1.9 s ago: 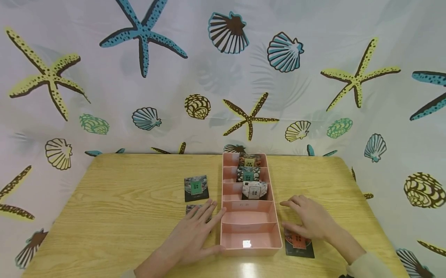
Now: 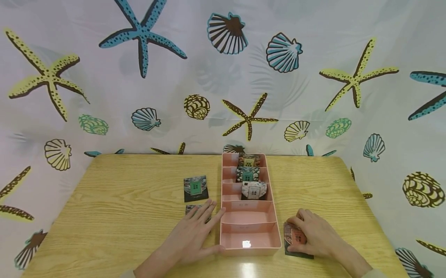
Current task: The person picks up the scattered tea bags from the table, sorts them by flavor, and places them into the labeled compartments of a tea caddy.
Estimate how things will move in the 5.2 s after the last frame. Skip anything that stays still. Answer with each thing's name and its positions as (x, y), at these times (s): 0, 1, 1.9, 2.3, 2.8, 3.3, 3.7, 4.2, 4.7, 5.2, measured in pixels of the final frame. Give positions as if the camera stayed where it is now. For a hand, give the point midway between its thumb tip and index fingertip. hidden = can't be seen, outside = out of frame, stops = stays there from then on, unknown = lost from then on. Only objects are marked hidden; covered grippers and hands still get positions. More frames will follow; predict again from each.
red tea bag packet: (298, 239) (297, 234) (296, 227) (294, 221) (294, 214) (292, 207) (290, 204) (281, 204) (268, 206) (259, 210)
right hand: (268, 225) (268, 217) (270, 211) (270, 208) (273, 201) (272, 195) (271, 193) (264, 192) (254, 193) (244, 196)

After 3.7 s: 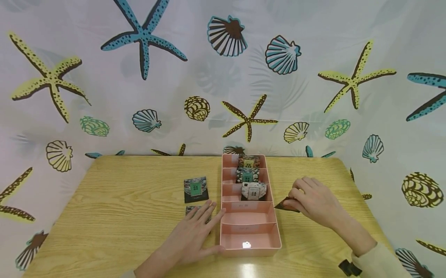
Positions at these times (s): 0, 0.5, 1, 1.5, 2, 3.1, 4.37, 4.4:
red tea bag packet: (289, 205) (281, 205) (268, 206) (259, 210) (255, 216) (253, 216) (254, 212) (254, 212)
right hand: (270, 193) (263, 192) (253, 193) (244, 197) (237, 202) (234, 206) (248, 207) (249, 208)

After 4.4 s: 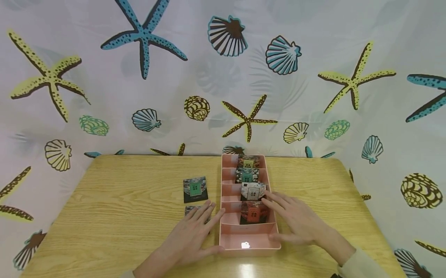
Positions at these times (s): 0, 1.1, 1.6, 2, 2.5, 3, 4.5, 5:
green tea bag packet: (191, 211) (191, 211) (191, 211) (191, 211) (200, 218) (198, 219) (193, 225) (195, 221)
left hand: (214, 217) (206, 213) (196, 209) (194, 209) (192, 210) (191, 208) (187, 208) (189, 204)
right hand: (248, 208) (254, 218) stops

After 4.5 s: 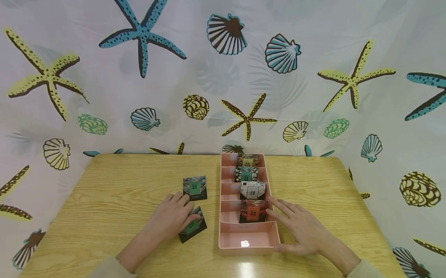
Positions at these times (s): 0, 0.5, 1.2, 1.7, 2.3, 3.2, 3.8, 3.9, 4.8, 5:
green tea bag packet: (192, 224) (194, 220) (201, 211) (220, 212) (241, 229) (242, 235) stops
left hand: (186, 207) (188, 203) (190, 198) (209, 198) (230, 213) (234, 220) (220, 208) (216, 205) (191, 183) (190, 180)

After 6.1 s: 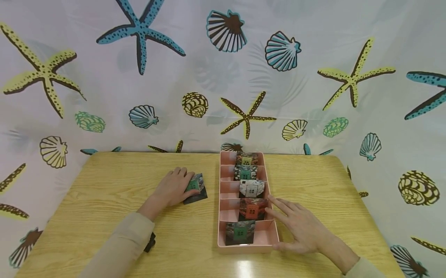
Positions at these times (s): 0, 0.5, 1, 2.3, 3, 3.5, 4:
green tea bag packet: (194, 188) (195, 189) (195, 195) (207, 192) (235, 214) (241, 233) (240, 234)
left hand: (188, 178) (188, 179) (187, 182) (197, 180) (223, 198) (230, 215) (229, 219)

